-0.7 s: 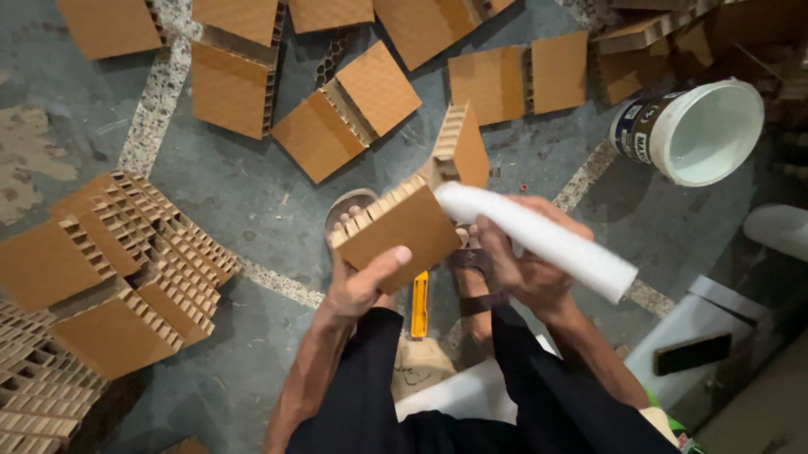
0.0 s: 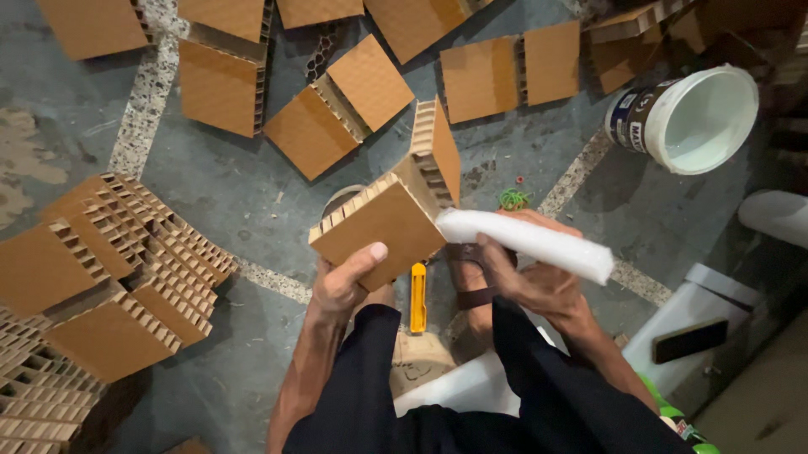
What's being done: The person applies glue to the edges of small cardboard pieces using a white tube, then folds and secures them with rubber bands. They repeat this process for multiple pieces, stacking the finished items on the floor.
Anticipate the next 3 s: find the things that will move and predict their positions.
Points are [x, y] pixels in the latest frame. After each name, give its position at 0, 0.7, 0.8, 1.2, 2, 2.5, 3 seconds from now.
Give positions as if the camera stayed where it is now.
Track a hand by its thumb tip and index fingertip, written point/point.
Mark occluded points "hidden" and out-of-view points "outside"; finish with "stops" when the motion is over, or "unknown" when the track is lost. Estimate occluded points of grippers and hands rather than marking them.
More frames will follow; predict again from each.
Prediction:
folded honeycomb cardboard piece: [401, 206] [415, 192] [417, 192] [416, 200] [412, 197] [286, 201] [268, 241]
white foam glue tube: [528, 240] [531, 275] [528, 270] [510, 202] [526, 209] [537, 238] [563, 236]
left hand: [376, 251]/[381, 215] [408, 230]/[411, 202] [411, 230]/[415, 205] [420, 232]/[421, 210] [405, 235]/[406, 210] [257, 257]/[246, 238] [262, 292]/[271, 285]
right hand: [479, 237]/[488, 220] [469, 237]/[480, 222] [471, 233]/[478, 218] [439, 183]/[460, 172] [461, 194]/[473, 182] [483, 231]/[493, 215] [509, 231]/[525, 216]

